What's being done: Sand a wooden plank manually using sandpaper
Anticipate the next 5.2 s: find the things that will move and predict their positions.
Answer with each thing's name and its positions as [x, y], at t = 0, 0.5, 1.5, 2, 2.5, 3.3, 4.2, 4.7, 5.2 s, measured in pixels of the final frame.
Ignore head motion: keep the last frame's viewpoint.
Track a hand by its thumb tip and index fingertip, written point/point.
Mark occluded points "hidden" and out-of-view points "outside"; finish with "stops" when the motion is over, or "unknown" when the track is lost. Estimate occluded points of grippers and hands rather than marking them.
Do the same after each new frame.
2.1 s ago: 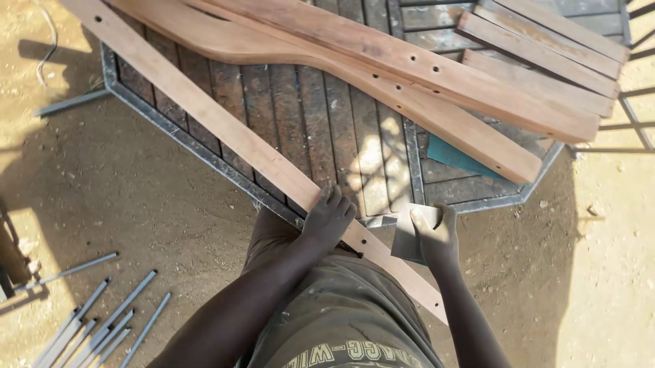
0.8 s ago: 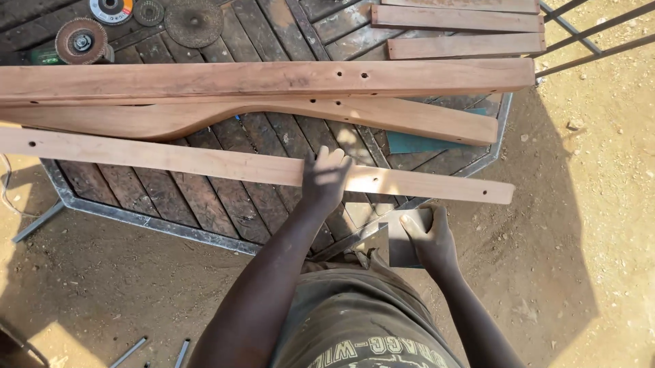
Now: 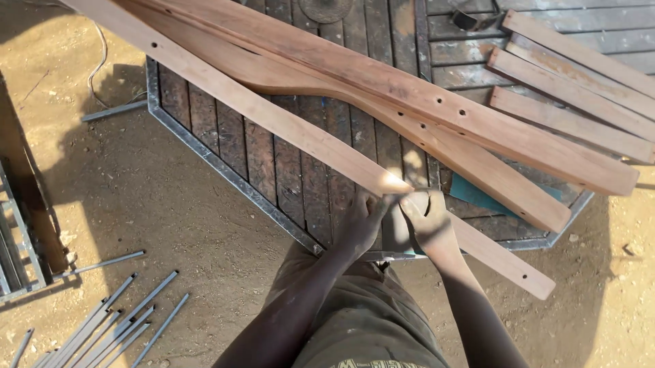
long pale curved wooden plank: [268, 114] [272, 123] [329, 145] [369, 153] [368, 157] [368, 157] [368, 157] [368, 157] [348, 171]
folded gray sandpaper with teal backing: [401, 227] [396, 218] [439, 238] [414, 238] [353, 222] [345, 252] [405, 223] [418, 148] [418, 148]
black smartphone: hidden hidden hidden hidden hidden hidden [538, 336] [596, 312] [351, 353]
left hand: [383, 197]/[375, 201] [328, 138]/[325, 153] [440, 225]/[442, 232] [430, 226]/[434, 213] [367, 217]/[357, 216] [356, 252]/[347, 250] [438, 221]/[438, 209] [522, 232]/[518, 218] outside/[358, 334]
right hand: [404, 197]/[417, 194] [382, 199]/[395, 182] [466, 225]/[459, 212] [516, 282]/[516, 297] [511, 309]/[519, 323] [515, 319]/[512, 293] [568, 356]/[565, 358] [652, 309]/[628, 300] [469, 271]/[460, 265]

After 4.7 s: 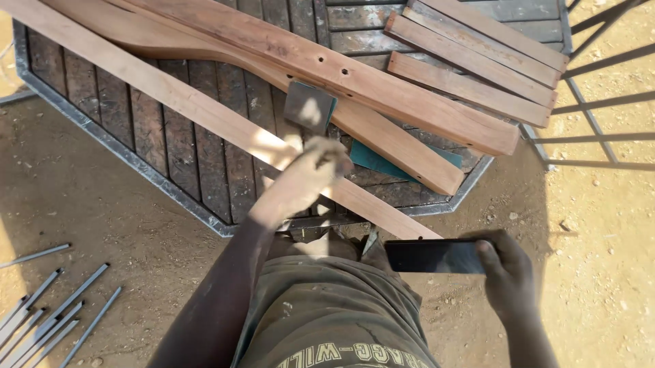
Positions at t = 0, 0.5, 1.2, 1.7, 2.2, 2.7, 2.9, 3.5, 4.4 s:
long pale curved wooden plank: [182, 98] [178, 116] [194, 114] [197, 107] [197, 107] [197, 107] [189, 105] [185, 97] [175, 88]
folded gray sandpaper with teal backing: [309, 107] [309, 107] [309, 107] [309, 107] [309, 110] [291, 138] [240, 186] [272, 145] [193, 112]
black smartphone: [437, 256] [199, 314] outside hidden hidden hidden hidden hidden hidden
left hand: [342, 170]/[346, 158] [215, 338]/[215, 296] [239, 345]/[236, 318] outside [201, 367]/[195, 364] [196, 288]/[197, 292] [235, 208]/[244, 210] [252, 151]/[257, 161] [164, 104]/[188, 121]
right hand: [479, 246]/[467, 242] [296, 215]/[297, 213] [308, 189]/[302, 192] [333, 139]/[342, 139] [326, 125]/[323, 131] [299, 146]/[305, 137] [253, 180]/[252, 158] [261, 138]/[267, 108] [158, 94]/[172, 84]

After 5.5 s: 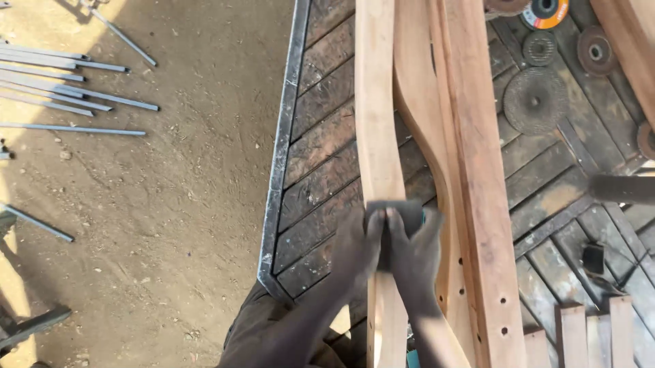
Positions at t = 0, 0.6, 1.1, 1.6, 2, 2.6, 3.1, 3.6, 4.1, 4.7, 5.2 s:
long pale curved wooden plank: [376, 138] [365, 132] [369, 134] [363, 122] [365, 118] [373, 120] [364, 121] [372, 120] [369, 116] [368, 127] [368, 125]
folded gray sandpaper with teal backing: [392, 230] [390, 236] [405, 244] [391, 263] [391, 249] [394, 219] [386, 251] [396, 250] [397, 239] [395, 236] [396, 254]
left hand: [373, 205]/[366, 222] [378, 223]/[362, 234] [381, 181]/[352, 175] [379, 135]/[349, 143] [385, 128]/[351, 139] [387, 128]/[358, 140] [385, 128]/[354, 139] [381, 128]/[346, 137] [383, 125]/[362, 134] [383, 125]/[358, 136] [383, 128]/[358, 137]
right hand: [388, 204]/[411, 206] [389, 217]/[416, 203] [408, 225]/[425, 192] [393, 224]/[412, 219] [392, 208]/[410, 207] [389, 192]/[407, 187] [386, 217]/[406, 211] [397, 222]/[410, 220] [400, 216]/[414, 227] [400, 206]/[414, 211] [400, 218]/[413, 224]

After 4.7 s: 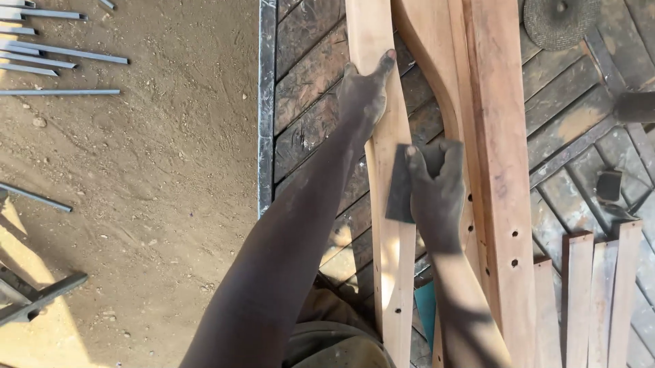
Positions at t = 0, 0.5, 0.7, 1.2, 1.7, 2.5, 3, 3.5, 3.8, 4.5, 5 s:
long pale curved wooden plank: [370, 63] [370, 60] [369, 56] [370, 63] [369, 60] [367, 55] [367, 52] [368, 50] [364, 48] [365, 30] [360, 25]
folded gray sandpaper with teal backing: [407, 184] [409, 204] [401, 189] [401, 200] [400, 193] [401, 177] [404, 143] [407, 165] [402, 167] [405, 200] [398, 189]
left hand: [390, 53]/[360, 72] [391, 56]/[360, 73] [390, 53]/[362, 71] [386, 53]/[352, 74] [385, 52]/[346, 70] [374, 51]/[349, 69] [384, 52]/[354, 60] [384, 52]/[351, 55] [382, 49]/[350, 53] [380, 24]/[346, 41] [388, 15]/[353, 42]
right hand: [412, 150]/[427, 155] [412, 164]/[426, 170] [411, 162]/[421, 172] [400, 165]/[413, 166] [404, 167]/[417, 171] [402, 137]/[413, 144] [400, 108]/[410, 120] [403, 121]/[409, 135] [385, 129]/[394, 141] [398, 159]/[412, 155] [388, 140]/[398, 131]

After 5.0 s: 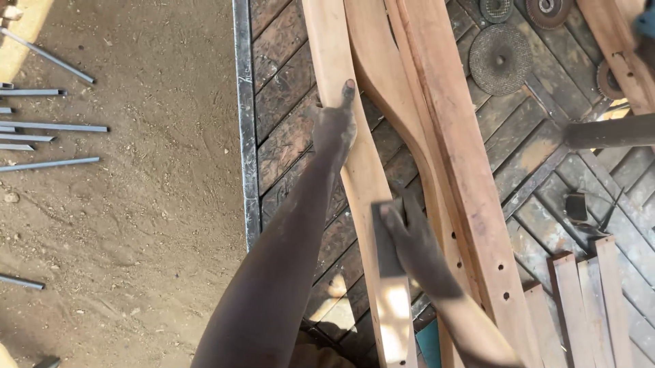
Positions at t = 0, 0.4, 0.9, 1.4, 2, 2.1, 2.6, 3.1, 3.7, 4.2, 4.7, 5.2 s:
long pale curved wooden plank: [336, 90] [335, 92] [340, 93] [354, 127] [344, 142] [344, 146] [346, 155] [343, 147] [348, 182] [343, 159] [346, 151] [346, 151]
folded gray sandpaper with teal backing: [389, 238] [391, 254] [375, 187] [396, 205] [390, 303] [390, 304] [391, 299] [392, 325] [385, 345] [396, 343] [391, 334] [403, 324]
left hand: [360, 83]/[331, 103] [353, 79]/[333, 108] [353, 89]/[333, 97] [370, 164]/[349, 178] [373, 228]/[366, 235] [376, 232]/[365, 238] [385, 252]/[351, 233] [369, 253]/[350, 233] [380, 313]/[364, 301] [370, 276]/[365, 289] [398, 356]/[390, 324] [394, 359]/[397, 329]
right hand: [374, 195]/[382, 182] [392, 214]/[397, 201] [365, 153]/[381, 135] [400, 178]/[398, 177] [402, 271]/[422, 248] [400, 273]/[419, 250] [391, 273]/[415, 250] [386, 308]/[416, 289] [390, 330]/[409, 305] outside/[367, 335] outside/[379, 344] [405, 345]/[396, 326]

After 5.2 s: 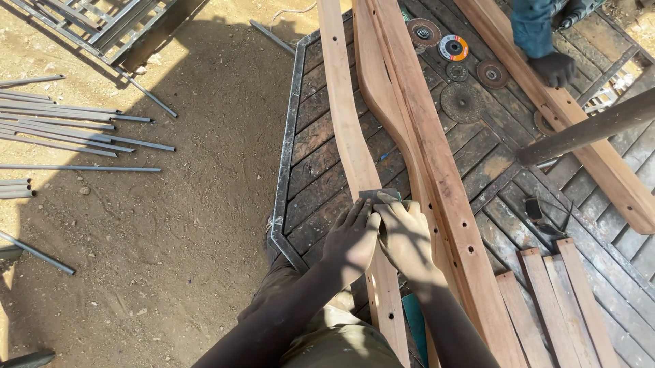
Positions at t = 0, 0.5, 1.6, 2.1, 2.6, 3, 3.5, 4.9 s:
folded gray sandpaper with teal backing: [380, 209] [372, 197] [353, 123] [348, 55] [343, 89] [344, 95] [347, 109] [347, 104]
left hand: [373, 236]/[376, 216] [368, 218]/[370, 197] [351, 143]/[352, 127] [343, 73]/[343, 55] [338, 115]/[340, 90] [330, 137]/[324, 129] [338, 144]/[333, 130] [334, 111]/[327, 98]
right hand: [380, 226]/[374, 206] [375, 211]/[370, 194] [361, 145]/[350, 126] [347, 75]/[339, 52] [343, 113]/[337, 84] [336, 115]/[338, 88] [336, 129]/[339, 100] [334, 115]/[334, 97]

